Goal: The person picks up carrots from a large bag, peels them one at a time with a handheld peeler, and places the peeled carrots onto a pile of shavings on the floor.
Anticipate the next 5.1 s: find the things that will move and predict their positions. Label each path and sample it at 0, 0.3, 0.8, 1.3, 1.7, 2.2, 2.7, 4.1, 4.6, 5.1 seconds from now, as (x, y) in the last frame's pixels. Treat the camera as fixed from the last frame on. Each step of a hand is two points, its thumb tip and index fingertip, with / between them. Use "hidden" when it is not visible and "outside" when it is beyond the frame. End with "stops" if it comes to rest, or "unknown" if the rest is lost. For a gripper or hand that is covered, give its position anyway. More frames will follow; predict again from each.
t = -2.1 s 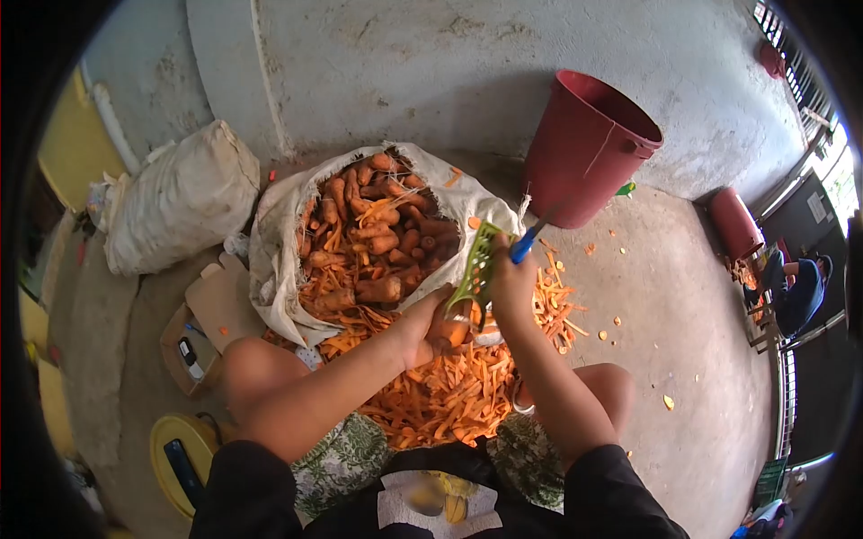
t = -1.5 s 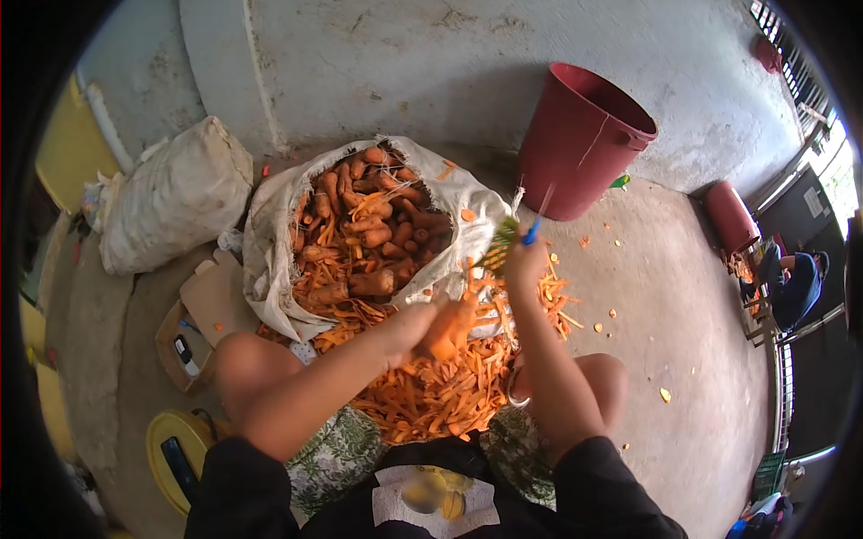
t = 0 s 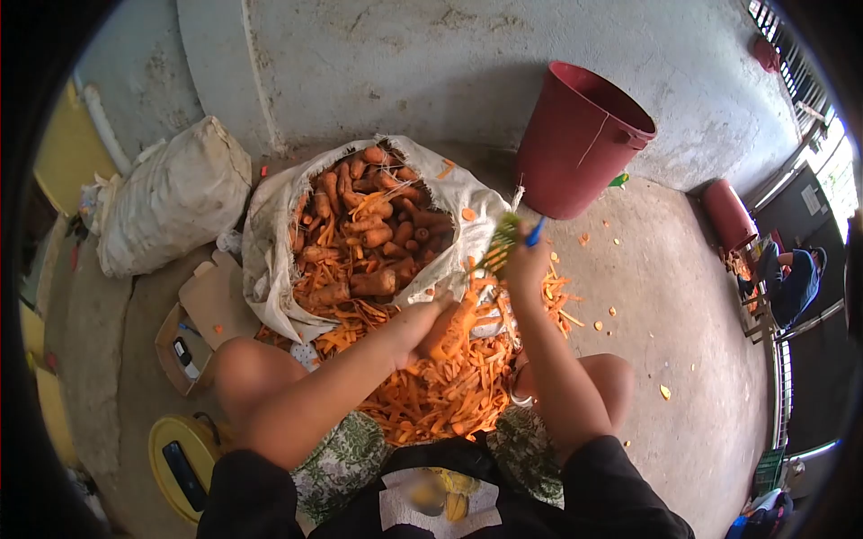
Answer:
green peeler with grater holes: (499, 248) (483, 267) (460, 271) (457, 274) (499, 257) (448, 291) (460, 277) (467, 271) (519, 245) (466, 336)
blue-handled knife: (539, 225) (539, 230) (502, 237) (503, 237) (537, 241) (485, 256) (516, 243) (522, 237) (561, 224) (442, 293)
thick carrot: (449, 330) (435, 319) (448, 318) (437, 324) (446, 340) (443, 332) (438, 325) (438, 327) (446, 331) (418, 279)
left hand: (449, 297)/(466, 312) (439, 286)/(457, 299) (440, 284)/(460, 295) (439, 284)/(458, 299) (443, 296)/(463, 315) (437, 295)/(457, 303) (436, 284)/(461, 300) (438, 291)/(457, 305) (450, 304)/(461, 316) (433, 299)/(422, 266)
right hand: (521, 223)/(514, 233) (508, 229)/(499, 245) (484, 235)/(482, 251) (469, 241)/(471, 256) (521, 235)/(518, 243) (466, 256)/(468, 264) (484, 244)/(481, 256) (492, 240)/(487, 252) (539, 224)/(532, 238) (456, 308)/(464, 304)

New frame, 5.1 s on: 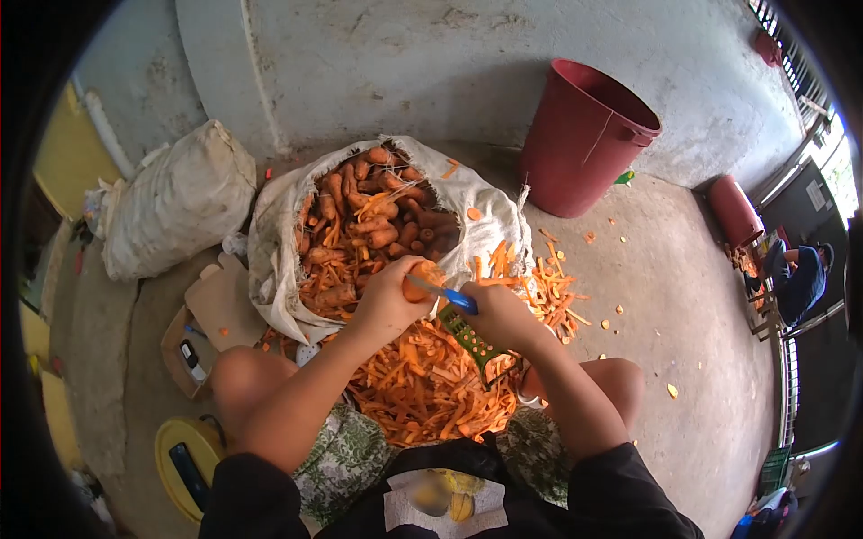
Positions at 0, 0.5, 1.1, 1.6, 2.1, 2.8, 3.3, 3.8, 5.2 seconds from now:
green peeler with grater holes: (471, 337) (489, 313) (465, 326) (469, 340) (472, 340) (473, 311) (504, 281) (612, 196) (553, 272)
blue-handled knife: (446, 294) (487, 277) (470, 263) (450, 288) (454, 289) (495, 248) (529, 294) (641, 156) (546, 256)
thick carrot: (422, 280) (459, 344) (439, 289) (425, 282) (428, 292) (426, 298) hidden hidden hidden
left hand: (437, 300)/(426, 267) (460, 358)/(470, 319) (446, 309)/(434, 272) (439, 306)/(428, 276) (444, 318)/(438, 288) (429, 319)/(426, 278) (395, 337)/(393, 298) (407, 332)/(402, 307) (415, 229)/(414, 219)
right hand: (460, 309)/(469, 304) (484, 294)/(492, 300) (456, 285)/(453, 275) (462, 305)/(470, 303) (461, 301)/(467, 300) (467, 262)/(455, 268) (499, 289)/(490, 283) (616, 163)/(605, 160) (553, 262)/(553, 258)

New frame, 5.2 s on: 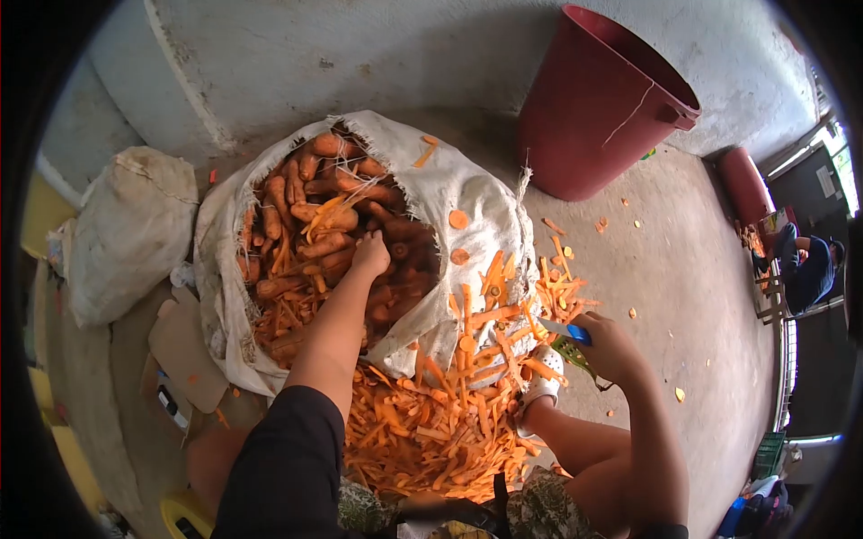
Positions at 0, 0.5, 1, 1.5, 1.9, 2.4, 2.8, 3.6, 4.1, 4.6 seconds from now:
green peeler with grater holes: (574, 357) (579, 363) (587, 359) (574, 498) (478, 503) (459, 483) (406, 486) (403, 489) (408, 497) (498, 435)
blue-handled knife: (566, 330) (571, 335) (606, 316) (654, 441) (586, 456) (583, 447) (476, 447) (463, 456) (491, 468) (601, 406)
thick carrot: hidden hidden (392, 261) (424, 534) (409, 523) (397, 481) (408, 500) (406, 507) (397, 492) (405, 509)
left hand: (380, 249)/(378, 233) (378, 261)/(373, 236) (362, 271)/(404, 237) outside/(448, 488) (401, 512)/(435, 491) (378, 454)/(416, 452) (377, 468)/(418, 464) (383, 474)/(423, 482) (378, 461)/(417, 469) (406, 488)/(440, 488)
right hand: (576, 342)/(576, 333) (582, 348)/(580, 337) (603, 335)/(604, 318) (610, 467)/(597, 457) (516, 471)/(500, 472) (512, 452)/(495, 458) (429, 461)/(429, 449) (426, 464)/(429, 453) (440, 473)/(437, 475) (554, 401)/(532, 416)

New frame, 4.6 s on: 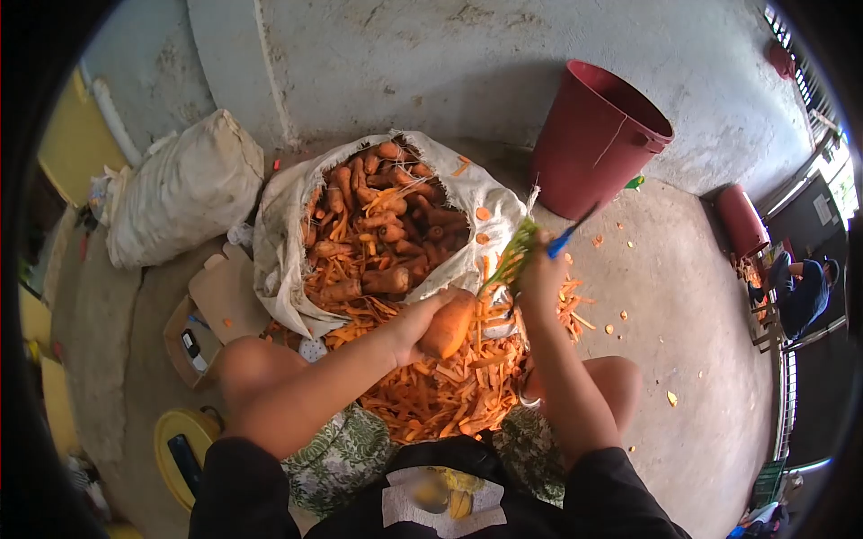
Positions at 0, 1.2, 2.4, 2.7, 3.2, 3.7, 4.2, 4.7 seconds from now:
green peeler with grater holes: (512, 259) (532, 253) (518, 255) (461, 300) (458, 306) (484, 280) (535, 250) (497, 309)
blue-handled knife: (566, 236) (585, 239) (572, 234) (507, 264) (512, 272) (542, 248) (584, 233) (497, 254)
thick carrot: (448, 326) (459, 332) (450, 337) (453, 343) (447, 343) (445, 326) (449, 339) (424, 310)
left hand: (455, 294)/(474, 309) (465, 294)/(483, 313) (457, 301)/(473, 316) (447, 298)/(467, 309) (451, 295)/(473, 307) (448, 290)/(466, 297) (456, 307)/(470, 327) (445, 303)/(434, 290)
right hand: (540, 230)/(530, 245) (569, 234)/(554, 242) (548, 230)/(536, 240) (487, 263)/(484, 272) (487, 267)/(480, 278) (512, 248)/(503, 261) (558, 231)/(546, 239) (494, 269)/(503, 272)

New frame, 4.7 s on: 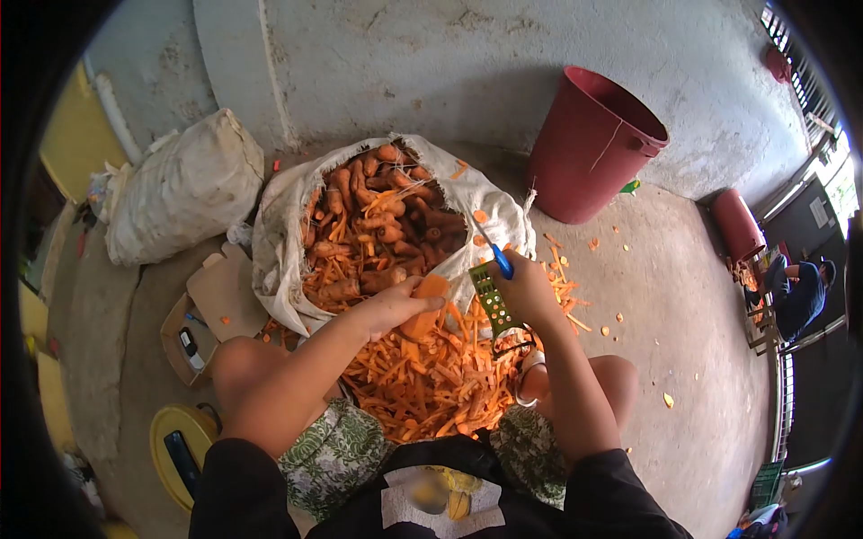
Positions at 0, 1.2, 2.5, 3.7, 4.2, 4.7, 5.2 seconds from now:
green peeler with grater holes: (495, 305) (455, 336) hidden (465, 333) (477, 318) (453, 359) (640, 135)
blue-handled knife: (495, 251) (446, 284) hidden (454, 291) (486, 277) (458, 299) (655, 90)
thick carrot: (423, 306) (420, 268) (452, 320) (433, 282) (441, 315) (419, 331) (618, 81)
left hand: (443, 298)/(433, 286) (414, 285)/(408, 248) (454, 333)/(465, 295) (441, 306)/(438, 274) (442, 341)/(448, 304) (414, 338)/(418, 299) (401, 335)/(400, 308)
right hand: (492, 265)/(500, 269) (449, 301)/(458, 301) (424, 303)/(417, 307) (471, 304)/(472, 298) (475, 292)/(479, 302) (438, 325)/(433, 332) (644, 104)/(644, 106)

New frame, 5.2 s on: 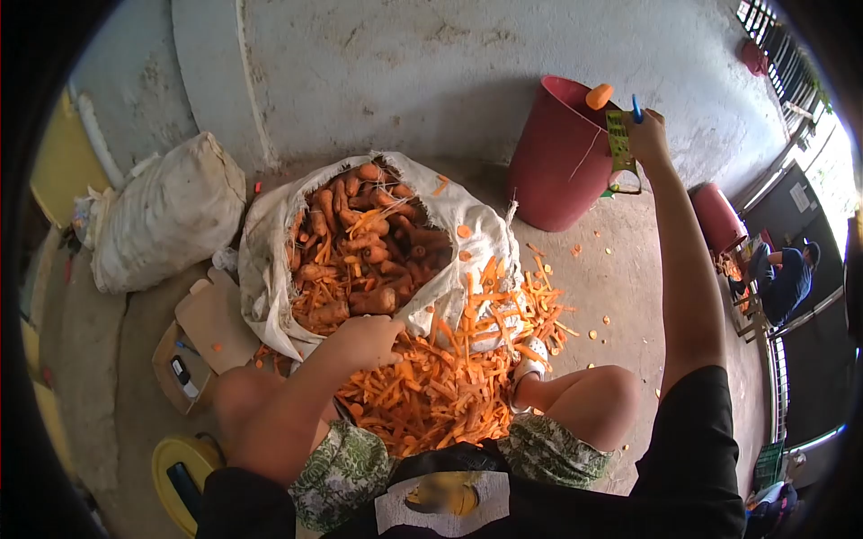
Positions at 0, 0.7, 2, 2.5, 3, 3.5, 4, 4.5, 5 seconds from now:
green peeler with grater holes: (620, 148) (540, 305) (545, 296) (535, 264) (470, 316) (530, 263) (516, 273) (478, 304) (470, 322)
blue-handled knife: (635, 104) (522, 276) (535, 268) (587, 233) (518, 275) (579, 248) (557, 255) (524, 272) (513, 288)
long tapered carrot: hidden hidden (436, 238) (479, 294) (461, 351) (469, 346) (473, 355) (462, 353) (461, 360)
left hand: (399, 359)/(396, 332) (355, 290)/(351, 297) (424, 243)/(435, 240) (471, 262)/(491, 271) (451, 314)/(474, 320) (468, 319)/(483, 336) (471, 330)/(487, 342) (462, 322)/(480, 335) (457, 317)/(481, 330)
right hand: (624, 118)/(624, 119) (532, 283)/(534, 283) (546, 279)/(546, 278) (559, 230)/(551, 247) (494, 276)/(489, 294) (561, 244)/(547, 250) (542, 249)/(531, 263) (507, 265)/(501, 283) (497, 283)/(488, 294)

